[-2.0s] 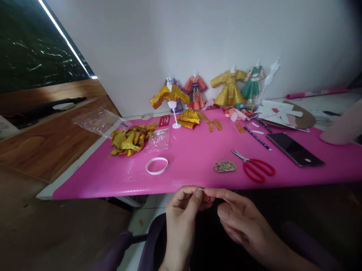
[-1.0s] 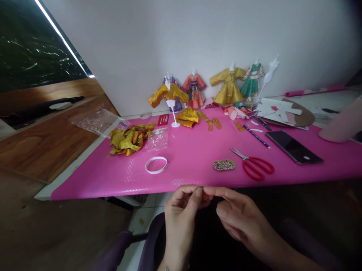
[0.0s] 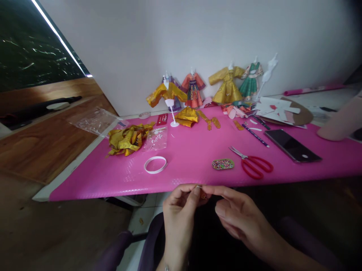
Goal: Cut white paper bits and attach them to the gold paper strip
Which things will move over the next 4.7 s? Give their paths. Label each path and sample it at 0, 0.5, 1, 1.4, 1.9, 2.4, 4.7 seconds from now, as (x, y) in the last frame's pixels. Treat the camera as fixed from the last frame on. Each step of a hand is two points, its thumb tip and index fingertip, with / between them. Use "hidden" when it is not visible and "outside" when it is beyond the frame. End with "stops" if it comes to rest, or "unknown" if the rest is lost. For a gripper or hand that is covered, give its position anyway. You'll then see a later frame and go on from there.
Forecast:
gold paper strip with patterned edge: (203, 195) (203, 195) (204, 195) (211, 202) (215, 195) (207, 174) (194, 159)
left hand: (199, 186)/(202, 191) (199, 186)/(202, 191) (200, 185)/(203, 189) (210, 193)/(211, 195) (213, 195)/(216, 197) (210, 164)/(208, 168) (186, 205)/(192, 209)
right hand: (212, 205)/(200, 193) (212, 205)/(201, 194) (215, 196)/(207, 190) (212, 198)/(212, 197) (213, 195)/(217, 200) (256, 166)/(267, 175) unknown

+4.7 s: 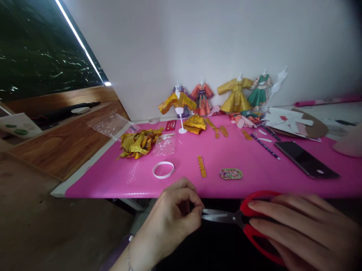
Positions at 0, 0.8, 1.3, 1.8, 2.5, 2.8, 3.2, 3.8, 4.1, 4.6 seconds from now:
red-handled scissors: hidden (247, 220) (248, 219) (247, 219) (248, 220) (248, 220) (248, 219) (248, 218) (254, 191) (255, 165)
left hand: (196, 211)/(202, 216) (197, 212)/(202, 216) (203, 209)/(202, 215) (198, 218)/(203, 218) (198, 218)/(205, 219) (204, 212)/(204, 218) (209, 211)/(204, 217) (202, 197)/(200, 207) (197, 194)/(196, 210) (186, 194)/(187, 214)

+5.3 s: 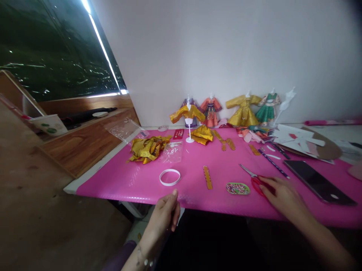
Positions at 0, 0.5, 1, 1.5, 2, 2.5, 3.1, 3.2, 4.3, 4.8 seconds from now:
red-handled scissors: (257, 180) (258, 180) (258, 180) (260, 181) (258, 179) (259, 180) (258, 179) (259, 178) (265, 179) (265, 179)
gold paper strip with patterned edge: (208, 178) (208, 178) (208, 178) (208, 178) (208, 178) (208, 178) (208, 178) (208, 178) (209, 178) (235, 208)
small white paper bit: hidden hidden hidden hidden hidden hidden hidden (199, 165) (209, 167) (236, 196)
left hand: (178, 188)/(176, 222) (166, 155)/(164, 152) (166, 158)/(165, 155) (148, 149)/(146, 146) (145, 141)/(143, 138) (149, 142)/(146, 139) (196, 160)/(195, 157) (201, 165)/(199, 161) (209, 168)/(207, 169) (235, 201)/(229, 202)
right hand: (261, 184)/(258, 179) (262, 185)/(257, 179) (261, 185)/(258, 178) (264, 185)/(259, 179) (262, 187)/(259, 180) (263, 186)/(259, 179) (264, 183)/(258, 177) (265, 183)/(259, 177) (244, 191)/(235, 178) (243, 198)/(240, 198)

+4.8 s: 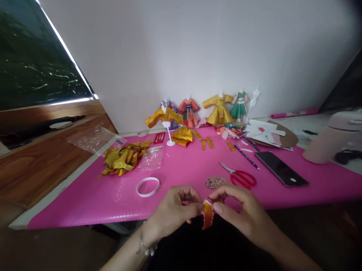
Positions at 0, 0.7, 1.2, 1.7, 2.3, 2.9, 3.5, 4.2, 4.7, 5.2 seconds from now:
gold paper strip with patterned edge: (208, 215) (219, 232) (221, 237) (211, 234) (216, 238) (216, 237) (216, 237) (217, 242) (216, 240) (217, 247)
small white paper bit: (208, 202) (215, 218) (215, 228) (215, 242) (217, 234) (214, 234) (212, 233) (216, 239) hidden hidden
left hand: (206, 208)/(201, 209) (217, 226)/(212, 227) (216, 233)/(219, 237) (203, 236)/(211, 241) (212, 237)/(214, 244) (218, 237)/(215, 246) (216, 229)/(210, 244) (219, 237)/(216, 251) (219, 249)/(217, 254) (223, 254)/(217, 253)
right hand: (213, 203)/(211, 204) (218, 219)/(221, 229) (214, 221)/(218, 231) (227, 235)/(228, 244) (224, 231)/(224, 247) (222, 238)/(217, 249) (224, 237)/(217, 250) (228, 239)/(225, 253) (228, 238)/(226, 254) (222, 240)/(225, 251)

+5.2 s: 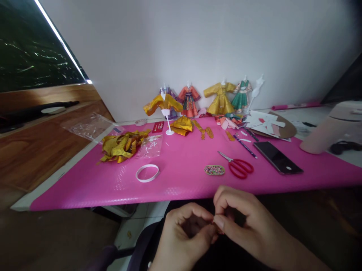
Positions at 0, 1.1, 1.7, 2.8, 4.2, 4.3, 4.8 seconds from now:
gold paper strip with patterned edge: (214, 224) (217, 229) (217, 229) (218, 233) (216, 231) (214, 226) (212, 220)
left hand: (220, 229)/(215, 228) (220, 225)/(212, 229) (219, 223)/(211, 229) (221, 228)/(214, 230) (216, 225)/(211, 233) (214, 224)/(210, 231) (213, 222)/(215, 232)
right hand: (219, 217)/(222, 226) (213, 214)/(221, 226) (216, 217)/(220, 228) (216, 222)/(221, 228) (216, 222)/(219, 220) (223, 217)/(225, 221) (223, 217)/(220, 235)

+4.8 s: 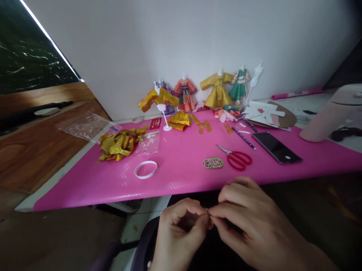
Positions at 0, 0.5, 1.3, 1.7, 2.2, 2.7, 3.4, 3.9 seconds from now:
gold paper strip with patterned edge: (207, 213) (210, 216) (213, 225) (212, 225) (206, 214) (203, 205) (181, 171) (181, 163)
small white paper bit: hidden hidden (215, 216) (213, 213) (213, 216) (207, 207) (209, 182) (193, 181)
left hand: (208, 215)/(210, 224) (210, 218)/(213, 228) (211, 216)/(209, 219) (211, 217)/(208, 223) (205, 206)/(202, 212) (203, 201)/(201, 209) (183, 154)/(183, 157) (187, 180)/(189, 182)
right hand: (218, 209)/(215, 226) (220, 209)/(220, 225) (222, 214)/(224, 226) (222, 212)/(224, 223) (220, 213)/(218, 220) (211, 204)/(210, 214) (212, 180)/(214, 189) (198, 183)/(196, 188)

